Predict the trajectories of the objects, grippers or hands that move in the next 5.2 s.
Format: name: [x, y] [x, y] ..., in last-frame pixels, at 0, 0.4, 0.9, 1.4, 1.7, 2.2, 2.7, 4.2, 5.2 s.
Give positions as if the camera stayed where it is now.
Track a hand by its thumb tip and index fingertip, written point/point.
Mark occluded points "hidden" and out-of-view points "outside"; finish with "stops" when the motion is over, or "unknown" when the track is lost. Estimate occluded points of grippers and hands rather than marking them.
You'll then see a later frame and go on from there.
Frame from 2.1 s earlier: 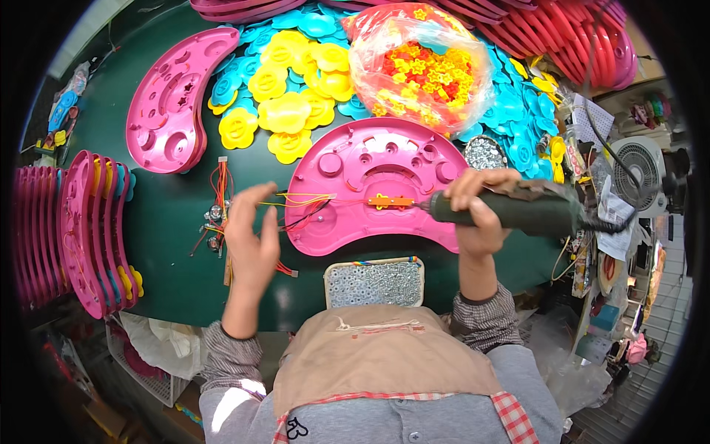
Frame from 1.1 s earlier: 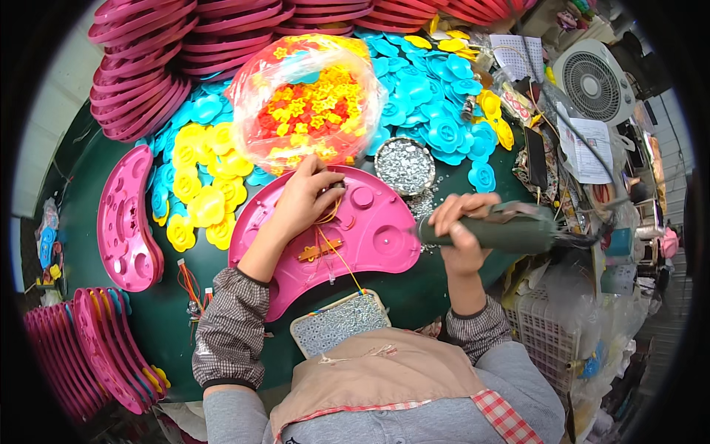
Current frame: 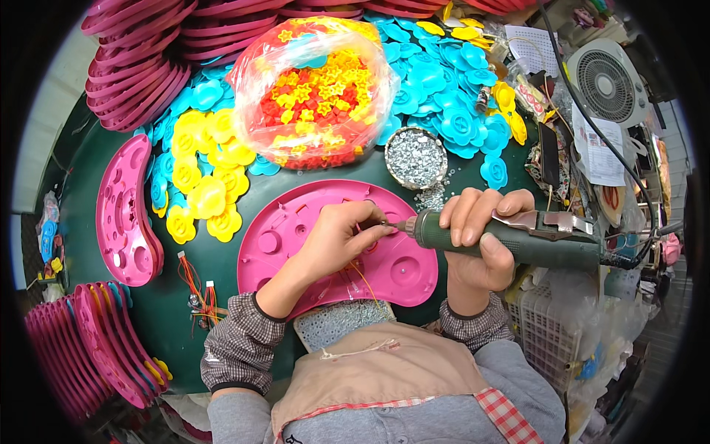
dark green electric screwdriver: [505, 239] [522, 251] [485, 219] [449, 196] [462, 230] [448, 248] [428, 213] [517, 175] [517, 175]
orange circuit board with wires: [353, 266] [349, 269] [349, 269] [349, 269] [349, 269] [349, 269] [349, 269] [325, 283] [328, 277]
left hand: [388, 235]/[384, 225] [384, 240]/[372, 233] [363, 231]/[356, 227] [365, 231]/[365, 225] [371, 234]/[363, 221] [375, 236]/[364, 224] [374, 229]/[352, 212] [319, 301]/[314, 295] [310, 237]/[305, 232]
right hand: [486, 242]/[504, 201] [493, 253]/[515, 213] [427, 202]/[450, 173] [398, 193]/[415, 168] [454, 227]/[474, 187] [449, 238]/[467, 196] [399, 198]/[415, 169] [340, 217]/[331, 211] [361, 212]/[351, 203]

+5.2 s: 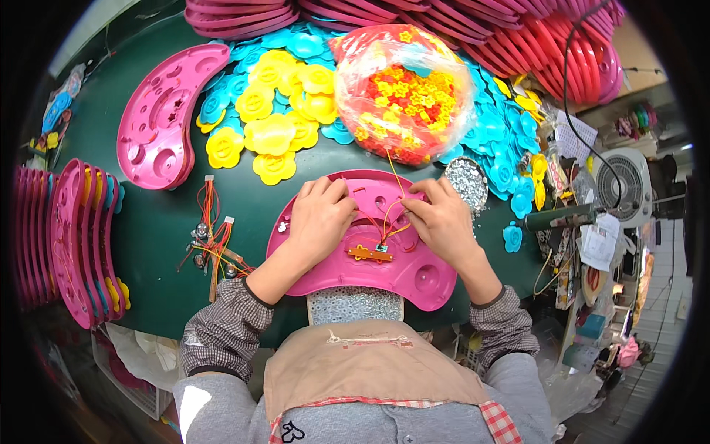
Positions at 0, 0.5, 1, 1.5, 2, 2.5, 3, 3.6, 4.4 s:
pink crescent toy shell: [366, 231] [373, 234] [376, 236] [370, 236] [368, 219] hidden [58, 249] [59, 241] [59, 241]
orange circuit board with wires: [371, 254] [374, 258] [377, 260] [373, 260] [375, 245] [30, 193] [53, 249] [53, 239] [53, 239]
yellow plastic flower: [270, 134] [270, 134] [270, 134] [270, 134] [270, 134] [270, 134] [270, 134] [269, 138] [294, 243]
blue plastic flower: [337, 131] [337, 131] [337, 131] [337, 131] [337, 131] [337, 131] [337, 131] [348, 153] [404, 244]
left hand: [353, 216]/[351, 208] [351, 220]/[364, 209] [376, 215]/[368, 209] [323, 287]/[328, 266] [320, 265]/[327, 258] [56, 264]/[47, 260] [84, 260]/[68, 257] [279, 168]/[278, 137] [194, 189]/[173, 169]
right hand: [411, 211]/[407, 199] [402, 231]/[400, 218] [418, 225]/[421, 218] [408, 241]/[400, 225] [492, 231]/[497, 217] [461, 220]/[456, 213] [434, 222]/[427, 217] [350, 195]/[344, 167] [403, 263]/[404, 257]

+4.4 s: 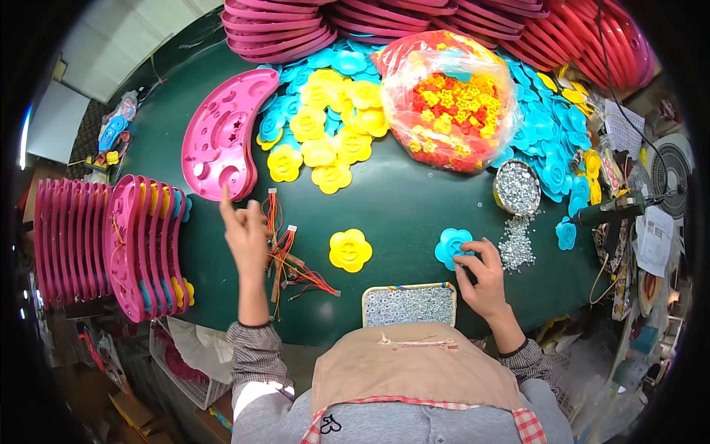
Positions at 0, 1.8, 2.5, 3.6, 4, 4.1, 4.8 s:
pink crescent toy shell: [220, 131] [409, 208] [407, 216] [419, 206] stops
left hand: [254, 204]/[234, 187] [333, 242]/[315, 204] [338, 257]/[320, 226] [402, 263]/[413, 242] [402, 264]/[413, 243] [403, 263]/[413, 243] [388, 243]/[387, 228]
right hand: [456, 268]/[457, 261] [479, 243]/[496, 207] [482, 243]/[492, 206] [468, 130]/[471, 116] [460, 138]/[458, 122] [457, 134]/[458, 121] [409, 225]/[403, 210]

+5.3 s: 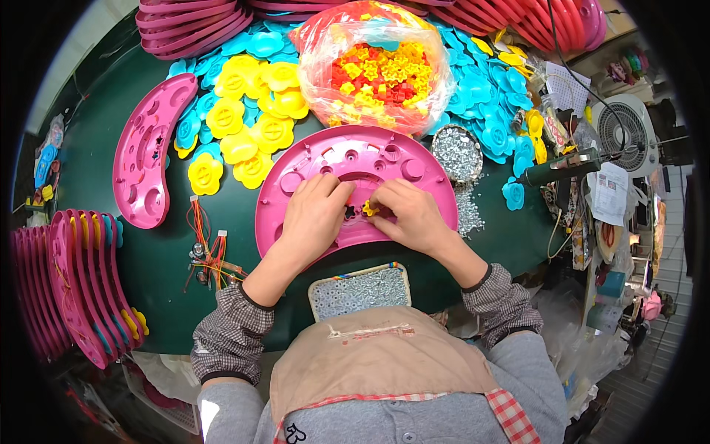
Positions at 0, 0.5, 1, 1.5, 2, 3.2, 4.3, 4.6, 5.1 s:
dark green electric screwdriver: [562, 169] [562, 169] [562, 169] [562, 169] [562, 169] [562, 169] [562, 169] [562, 169] [556, 201]
small red star button: hidden [348, 203] [347, 218] stops
left hand: [343, 206]/[346, 193] [345, 211]/[351, 196] [339, 229]/[342, 223] [346, 216]/[346, 210] [341, 316]/[338, 312] [336, 315]/[333, 311] [366, 311]/[363, 305] [376, 303]/[373, 299] [374, 314]/[372, 307]
right hand: [374, 217]/[375, 207] [367, 223]/[370, 208] [358, 291]/[358, 286] [382, 221]/[382, 211] [378, 213]/[381, 207] [353, 296]/[353, 291] [362, 212]/[361, 202] [467, 177]/[482, 167] [536, 189]/[553, 174]

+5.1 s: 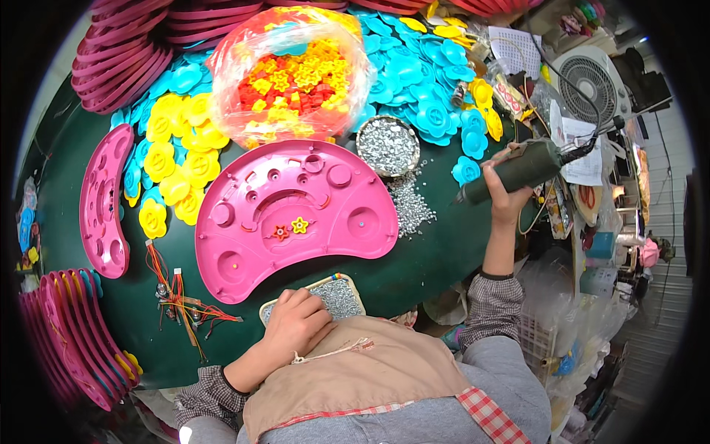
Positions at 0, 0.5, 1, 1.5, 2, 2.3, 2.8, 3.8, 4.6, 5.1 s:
dark green electric screwdriver: [514, 173] [488, 222] [499, 259] [478, 257] [450, 237] [434, 222] [468, 274] [316, 298] [256, 253] [381, 302]
left hand: [332, 326]/[328, 320] [340, 320]/[341, 309] [385, 254]/[383, 232] [360, 253]/[355, 247] [350, 258]/[349, 248] [353, 260]/[350, 252] [357, 272]/[350, 265] [270, 280]/[257, 274] [248, 293]/[242, 286] [294, 308]/[293, 292]
right hand: [485, 165]/[503, 144] [449, 217]/[462, 197] [473, 256]/[503, 222] [457, 262]/[487, 220] [400, 229]/[425, 203] [383, 220]/[405, 201] [437, 281]/[464, 235] [285, 303]/[284, 266] [222, 276]/[215, 254] [340, 313]/[341, 291]

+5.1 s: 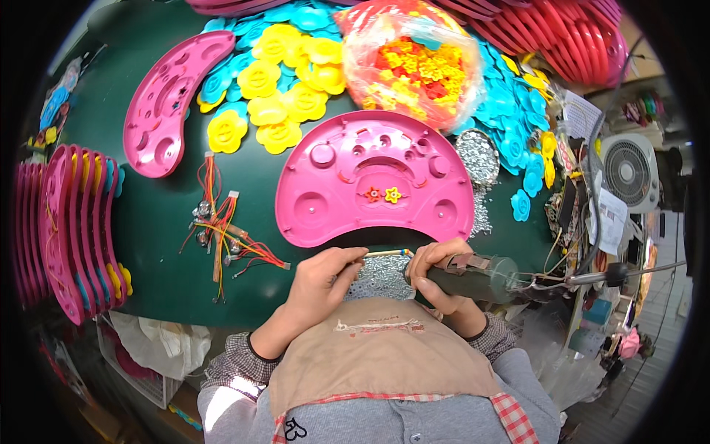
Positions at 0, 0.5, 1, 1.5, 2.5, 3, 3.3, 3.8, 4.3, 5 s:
dark green electric screwdriver: [466, 276] [512, 308] [509, 290] [502, 284] [489, 259] [508, 260] [519, 247] [495, 215] [492, 199] [493, 282]
orange circuit board with wires: hidden hidden hidden hidden [201, 237] [170, 117] [379, 195] stops
left hand: [355, 269]/[361, 253] [448, 240]/[467, 222] [394, 282]/[396, 271] [384, 285]/[379, 276] [185, 256]/[182, 258] [215, 140]/[227, 98] [374, 204]/[379, 185] [383, 205]/[385, 193] [382, 202]/[385, 190] [382, 230]/[387, 216]
right hand: [416, 282]/[432, 258] [471, 302]/[499, 282] [477, 305]/[507, 271] [472, 304]/[500, 265] [462, 263]/[482, 229] [471, 257]/[498, 233] [481, 233]/[511, 213] [449, 202]/[477, 183] [447, 186]/[470, 165] [447, 276]/[468, 250]

